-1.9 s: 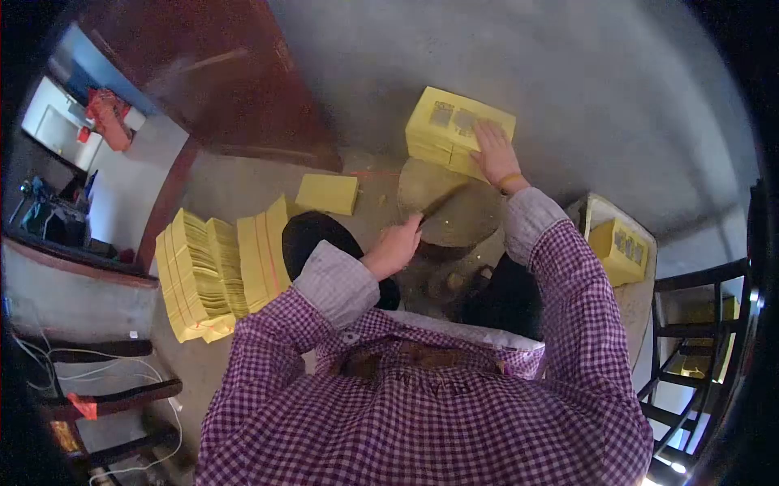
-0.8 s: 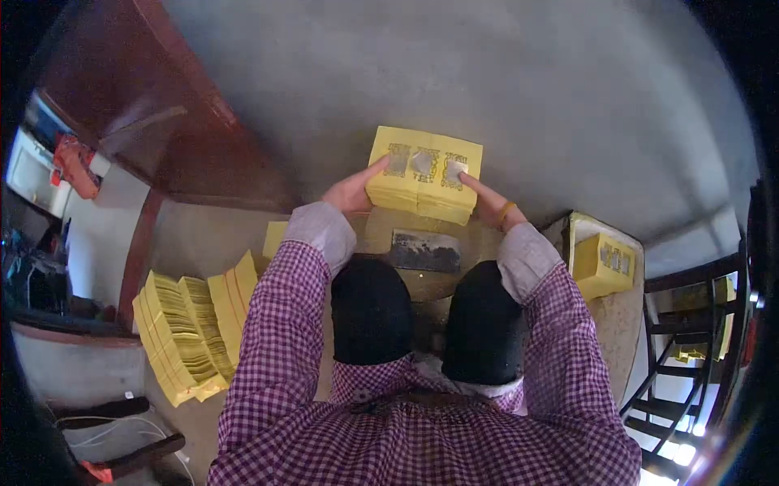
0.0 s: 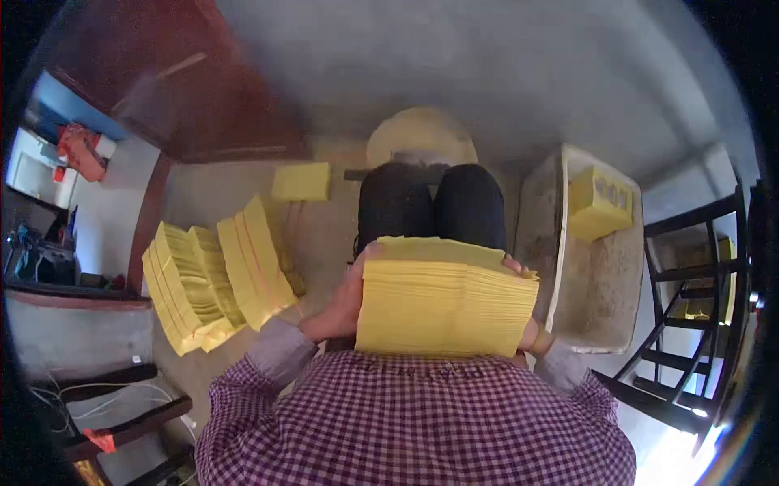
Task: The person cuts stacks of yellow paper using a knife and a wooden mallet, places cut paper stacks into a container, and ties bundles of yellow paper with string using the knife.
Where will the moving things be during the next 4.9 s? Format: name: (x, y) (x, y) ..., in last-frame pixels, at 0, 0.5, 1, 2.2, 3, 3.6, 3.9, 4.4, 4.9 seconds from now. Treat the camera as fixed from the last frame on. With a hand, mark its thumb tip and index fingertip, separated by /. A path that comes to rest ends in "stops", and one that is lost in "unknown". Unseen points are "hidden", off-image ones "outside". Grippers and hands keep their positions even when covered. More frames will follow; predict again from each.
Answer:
yellow paper stack with silver foil squares: (444, 299) (444, 302) (444, 308) (438, 306) stops
left hand: (387, 313)/(392, 239) (370, 234)/(375, 211) (433, 266)/(425, 249) (435, 270)/(434, 254) (453, 236)/(457, 186) (447, 263)/(433, 247) (438, 277)/(431, 267) (431, 275)/(426, 260) (407, 195)/(425, 199)
right hand: (493, 302)/(489, 270) (549, 248)/(530, 226) (496, 277)/(491, 240) (467, 266)/(467, 263) (462, 255)/(456, 225) (462, 262)/(464, 246) (459, 279)/(460, 271) (460, 287)/(465, 270) (481, 187)/(471, 164)

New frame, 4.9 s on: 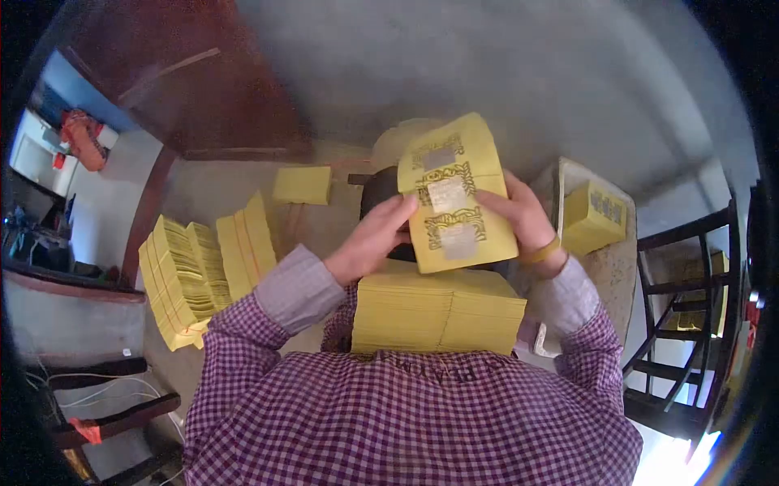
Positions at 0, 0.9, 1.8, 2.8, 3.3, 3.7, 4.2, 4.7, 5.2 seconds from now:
yellow paper stack with silver foil squares: (438, 310) (445, 297) (477, 225) (451, 77) (435, 100) (432, 99) (435, 117) (437, 84) (433, 98)
left hand: (414, 197)/(430, 203) (378, 259)/(387, 241) (473, 163)/(463, 112) (373, 82)/(394, 85) (383, 82)/(405, 94) (386, 77)/(405, 96) (398, 136)/(391, 108) (401, 89)/(407, 94) (386, 83)/(411, 98)
right hand: (485, 192)/(476, 171) (518, 254)/(491, 252) (527, 201)/(500, 193) (539, 90)/(496, 85) (491, 97)/(461, 103) (492, 92)/(460, 102) (464, 150)/(463, 129) (478, 99)/(466, 105) (483, 93)/(460, 99)

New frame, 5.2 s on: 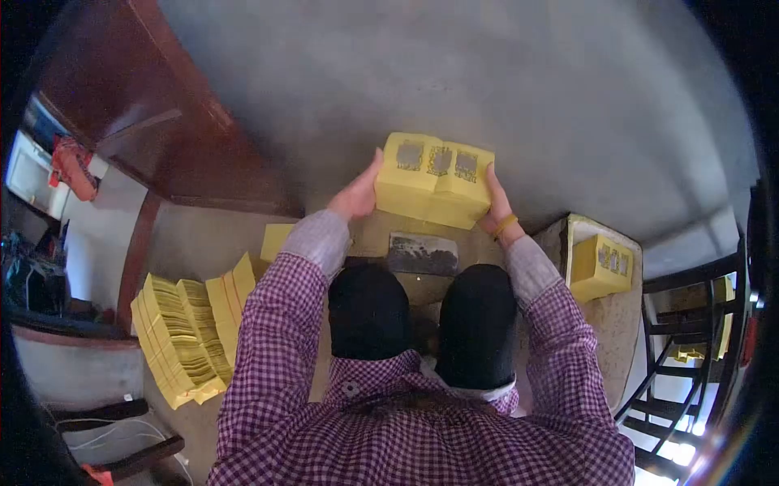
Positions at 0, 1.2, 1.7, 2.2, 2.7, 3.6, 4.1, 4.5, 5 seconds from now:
yellow paper stack with silver foil squares: (435, 179) (576, 210) (652, 265) (630, 256) (624, 256) stops
left hand: (376, 153)/(407, 165) (526, 209)/(529, 204) (638, 269)/(611, 240) (500, 270)/(506, 248) (485, 268)/(490, 251) (476, 269)/(476, 266) (298, 247)/(305, 237) (305, 320)/(309, 322) (293, 264)/(296, 266)
right hand: (493, 164)/(465, 168) (594, 256)/(581, 227) (652, 297)/(650, 270) (640, 279)/(636, 263) (633, 275)/(629, 264) (615, 272)/(607, 263) (616, 282)/(610, 268) (475, 286)/(479, 269) (480, 277)/(480, 264)

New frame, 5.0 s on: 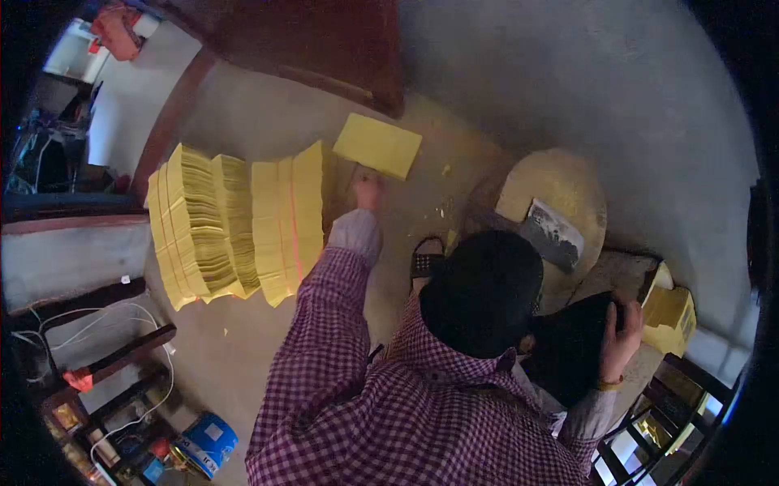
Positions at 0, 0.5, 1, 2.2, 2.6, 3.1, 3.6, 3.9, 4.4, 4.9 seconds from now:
yellow paper bundle with red string: (291, 221) (291, 221) (286, 235) (284, 362) (272, 354) (302, 279) (309, 287) (311, 308) (322, 239) (341, 215)
left hand: (372, 171)/(375, 175) (279, 201)/(276, 204) (271, 206)/(273, 210) (300, 343)/(311, 350) (252, 284)/(263, 295) (313, 263)/(324, 271) (332, 272)/(311, 250) (207, 193)/(216, 198) (325, 160)/(320, 151) (342, 162)/(350, 153)
right hand: (614, 309)/(620, 296) (611, 302)/(616, 291) (612, 301)/(619, 293) (318, 305)/(343, 267) (307, 279)/(346, 246) (360, 216)/(378, 191) (346, 209)/(348, 200) (347, 235)/(353, 228) (353, 317)/(348, 258) (349, 315)/(344, 254)

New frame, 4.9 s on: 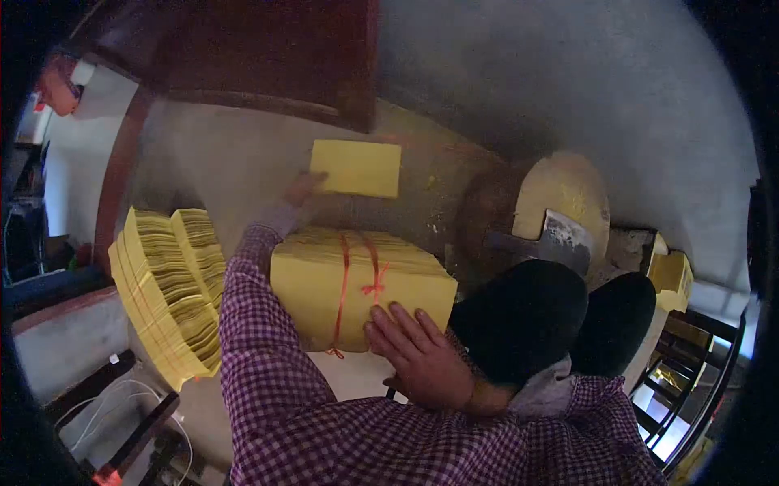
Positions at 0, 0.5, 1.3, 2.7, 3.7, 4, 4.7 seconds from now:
yellow paper bundle with red string: (362, 289) (368, 291) (362, 288) (338, 226) (365, 151) (364, 144) (364, 144)
small plain yellow paper stack: (355, 168) (362, 170) (312, 166) (327, 403) stops
left hand: (316, 192)/(322, 179) (333, 189)/(340, 187) (282, 172)/(280, 161) (363, 308)/(371, 291) (406, 228)/(404, 217) (577, 277)/(567, 264) (551, 321)/(540, 276)
right hand: (389, 385)/(371, 328) (393, 385)/(376, 327) (400, 377)/(382, 326) (359, 211)/(362, 207) (485, 172)/(478, 136) (632, 205)/(616, 189) (701, 191)/(692, 173)

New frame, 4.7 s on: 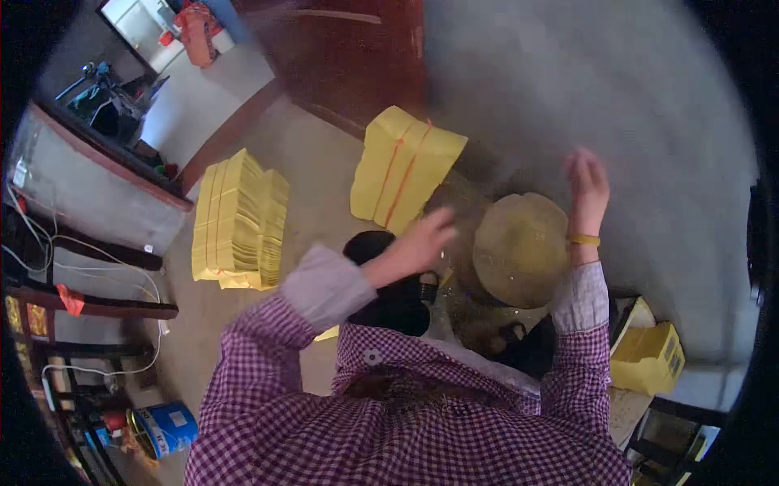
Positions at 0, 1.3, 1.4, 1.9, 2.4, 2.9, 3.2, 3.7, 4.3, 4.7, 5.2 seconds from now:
cleaver: hidden (390, 169) (391, 170) (393, 170) (392, 171) (393, 168) (392, 162) (393, 168) (383, 204) (391, 208) (389, 193)
left hand: (456, 229)/(454, 205) (383, 196)/(390, 204) (384, 196)/(390, 204) (387, 196)/(394, 204) (386, 198)/(395, 205) (388, 194)/(395, 203) (389, 190)/(395, 199) (388, 196)/(394, 205) (378, 231)/(381, 241) (383, 236)/(386, 244) (383, 218)/(388, 231)
right hand: (578, 158)/(571, 150) (401, 134)/(405, 135) (400, 135)/(404, 136) (402, 134)/(406, 136) (402, 134)/(407, 137) (403, 135)/(407, 137) (402, 134)/(407, 136) (424, 122)/(423, 126) (432, 122)/(433, 118) (433, 130)/(436, 132) (427, 123)/(434, 127)

